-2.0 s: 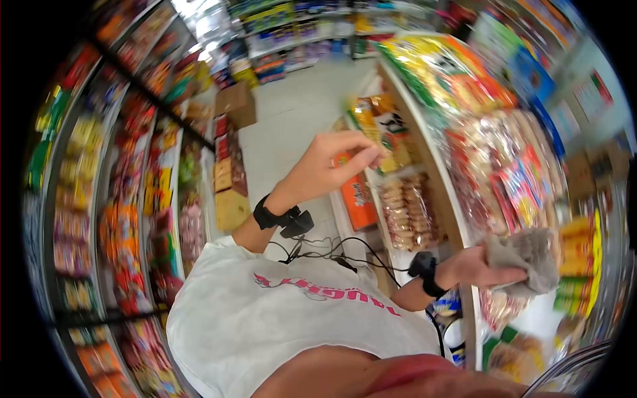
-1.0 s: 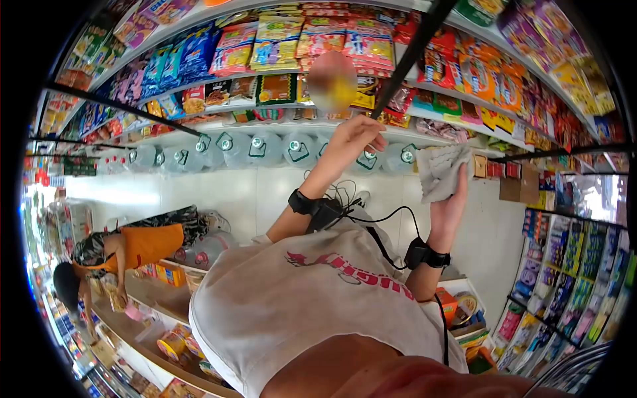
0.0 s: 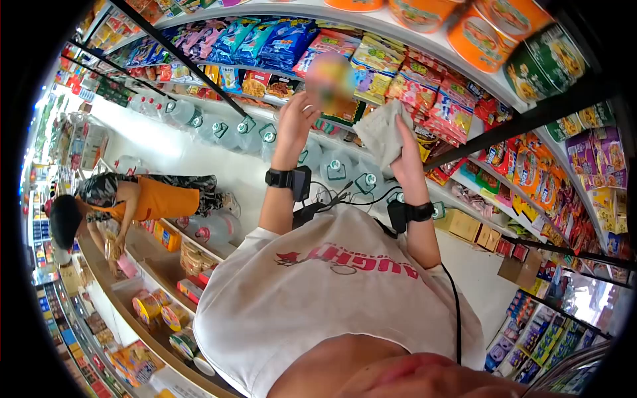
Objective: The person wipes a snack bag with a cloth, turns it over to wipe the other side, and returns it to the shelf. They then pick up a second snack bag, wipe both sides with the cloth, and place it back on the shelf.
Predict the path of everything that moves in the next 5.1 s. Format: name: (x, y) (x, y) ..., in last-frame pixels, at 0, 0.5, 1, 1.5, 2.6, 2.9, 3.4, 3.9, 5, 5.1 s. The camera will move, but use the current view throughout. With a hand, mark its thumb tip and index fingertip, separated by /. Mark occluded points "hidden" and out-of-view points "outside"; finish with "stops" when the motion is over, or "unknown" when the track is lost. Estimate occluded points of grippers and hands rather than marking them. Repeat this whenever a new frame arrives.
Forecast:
grey cleaning cloth: (382, 133) (352, 58) (355, 48) (364, 75) (346, 131) (388, 146) (379, 147) (312, 96) (438, 221) (446, 240)
yellow pony snack bag: hidden hidden hidden (329, 25) (326, 91) (376, 112) (362, 116) (310, 82) (408, 201) (417, 222)
yellow pony snack bag: hidden hidden hidden (345, 25) (329, 100) (335, 83) (332, 50) stops
left hand: (302, 93)/(313, 91) (315, 30)/(325, 28) (331, 17)/(339, 18) (323, 26)/(326, 27) (290, 95)/(308, 88) (298, 72)/(305, 66) (315, 47)/(295, 29) (308, 76)/(324, 71) (414, 181)/(421, 180) (426, 200)/(430, 200)
right hand: (400, 118)/(391, 109) (356, 38)/(358, 37) (352, 28)/(359, 26) (371, 57)/(375, 54) (334, 110)/(341, 105) (376, 126)/(384, 123) (366, 126)/(376, 124) (296, 115)/(320, 84) (448, 216)/(452, 209) (457, 237)/(460, 227)

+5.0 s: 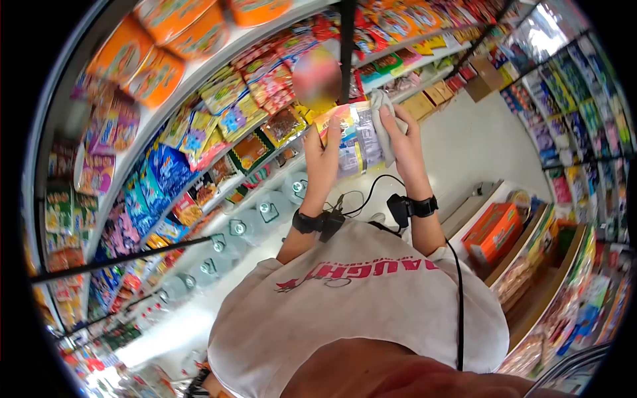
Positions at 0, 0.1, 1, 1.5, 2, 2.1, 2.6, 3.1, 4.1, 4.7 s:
grey cleaning cloth: (384, 121) (406, 124) (509, 167) (540, 172) (541, 146) (545, 167) (563, 208) (539, 291) (569, 229) (572, 246)
yellow pony snack bag: (351, 137) (373, 139) (494, 134) (536, 141) (534, 139) (529, 144) (531, 202) (536, 261) (570, 229) (572, 242)
left hand: (336, 122)/(340, 116) (359, 121)/(362, 118) (495, 107)/(494, 107) (545, 143)/(546, 126) (543, 126)/(545, 137) (541, 126)/(543, 137) (545, 209)/(546, 207) (550, 268)/(551, 261) (581, 213)/(582, 215) (583, 227)/(587, 228)
right hand: (384, 110)/(382, 104) (408, 112)/(402, 106) (520, 163)/(506, 151) (535, 164)/(534, 160) (540, 140)/(552, 149) (544, 161)/(550, 168) (567, 211)/(563, 201) (546, 286)/(546, 283) (581, 236)/(578, 225) (580, 254)/(579, 242)

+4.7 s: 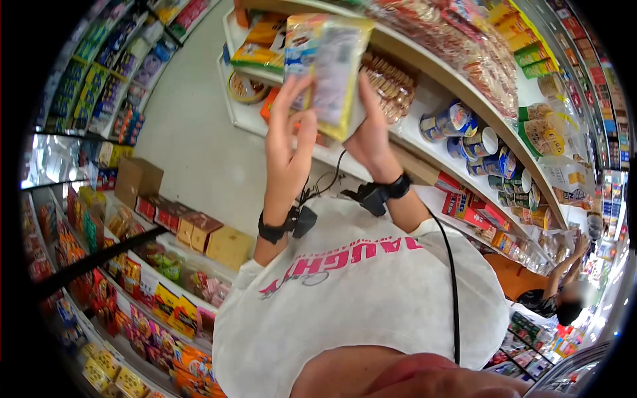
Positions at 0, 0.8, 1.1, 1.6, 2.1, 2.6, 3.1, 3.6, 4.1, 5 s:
grey cleaning cloth: (356, 111) (503, 93) (529, 110) (505, 74) (512, 85) (343, 135) (262, 347) (271, 375) (348, 395) outside
yellow pony snack bag: (324, 75) (462, 47) (498, 75) (502, 62) (493, 63) stops
left hand: (311, 114)/(295, 77) (481, 55)/(465, 39) (505, 83)/(495, 63) (509, 86)/(509, 71) (464, 95)/(465, 85) (321, 344)/(311, 333) (331, 395)/(324, 396) outside outside outside
right hand: (366, 76)/(328, 69) (499, 84)/(497, 77) (534, 108)/(530, 103) (499, 76)/(507, 67) (509, 81)/(512, 79) (388, 127)/(348, 97) (253, 357)/(240, 344) (257, 381)/(257, 377) outside outside

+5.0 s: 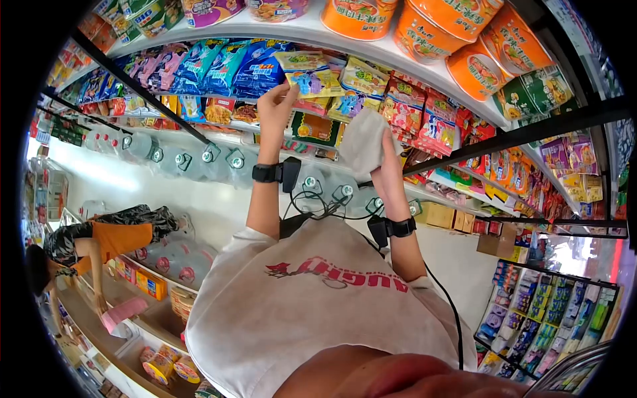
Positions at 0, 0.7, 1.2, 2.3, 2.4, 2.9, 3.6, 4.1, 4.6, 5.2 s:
grey cleaning cloth: (364, 139) (373, 136) (384, 137) (486, 317) (480, 323) (468, 372) (484, 370) (472, 359) (469, 376) outside
yellow pony snack bag: (310, 75) (342, 104) (364, 129) (485, 299) (482, 307) (479, 359) (484, 353) (486, 344) (475, 362) outside
left hand: (298, 87)/(296, 88) (319, 125)/(296, 93) (355, 127)/(364, 128) (489, 307)/(492, 296) (489, 316)/(492, 307) (482, 360)/(500, 352) (497, 350)/(487, 358) (502, 343)/(492, 350) (481, 364)/(476, 366) outside
right hand: (390, 131)/(376, 123) (356, 131)/(361, 120) (350, 149)/(367, 121) (495, 320)/(495, 308) (486, 323)/(487, 311) (473, 366)/(476, 366) (487, 366)/(485, 376) (479, 353)/(476, 354) (470, 372)/(470, 383) outside

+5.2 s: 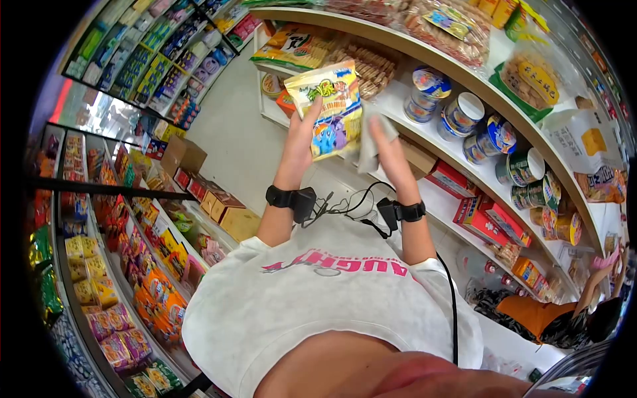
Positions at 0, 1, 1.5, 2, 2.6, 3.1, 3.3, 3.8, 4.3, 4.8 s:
grey cleaning cloth: (375, 137) (379, 85) (417, 83) (455, 59) (457, 26) (446, 18) (435, 1) (246, 270) (236, 331) (254, 365)
yellow pony snack bag: (326, 109) (353, 88) (377, 86) (433, 29) (460, 19) (439, 18) stops
left hand: (315, 99)/(321, 93) (322, 97)/(328, 84) (339, 88)/(349, 78) (418, 34)/(417, 22) (431, 18)/(422, 7) (327, 53)/(326, 51) (276, 117)/(275, 112) (267, 350)/(264, 339) (283, 382)/(277, 381) outside
right hand: (374, 120)/(363, 119) (374, 66)/(377, 63) (421, 69)/(426, 68) (446, 47)/(448, 47) (448, 30)/(461, 18) (447, 19)/(461, 15) outside (241, 272)/(232, 255) (221, 333)/(225, 328) (242, 369)/(247, 369)

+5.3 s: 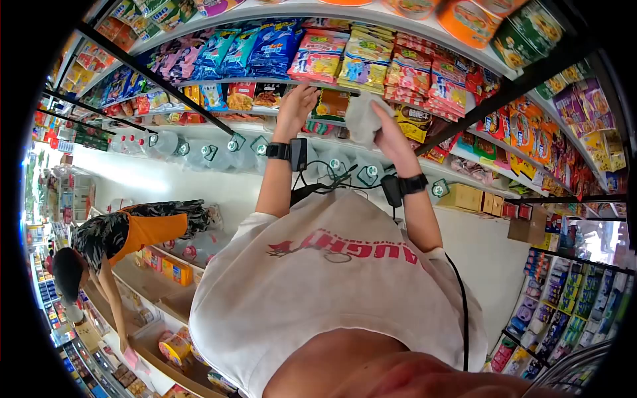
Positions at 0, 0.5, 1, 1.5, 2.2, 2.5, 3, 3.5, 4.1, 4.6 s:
grey cleaning cloth: (365, 117) (329, 102) (338, 97) (354, 101) (455, 200) (481, 232) (512, 275) (489, 255) (487, 252) (499, 318)
red pony snack bag: (318, 57) (316, 56) (309, 77) (300, 75) (424, 171) (459, 211) (488, 255) (505, 237) (475, 227) (504, 294)
left hand: (304, 84)/(308, 83) (302, 74)/(308, 78) (297, 96)/(272, 83) (291, 67)/(302, 67) (431, 147)/(430, 145) (472, 205)/(467, 199) (500, 258)/(498, 253) (507, 245)/(518, 220) (496, 210)/(491, 222) (528, 282)/(517, 289)
right hand: (372, 103)/(364, 99) (341, 86)/(336, 87) (327, 97)/(331, 95) (337, 119)/(347, 96) (452, 196)/(449, 183) (486, 229)/(484, 216) (511, 272)/(514, 266) (485, 246)/(497, 243) (492, 246)/(488, 241) (501, 315)/(503, 309)

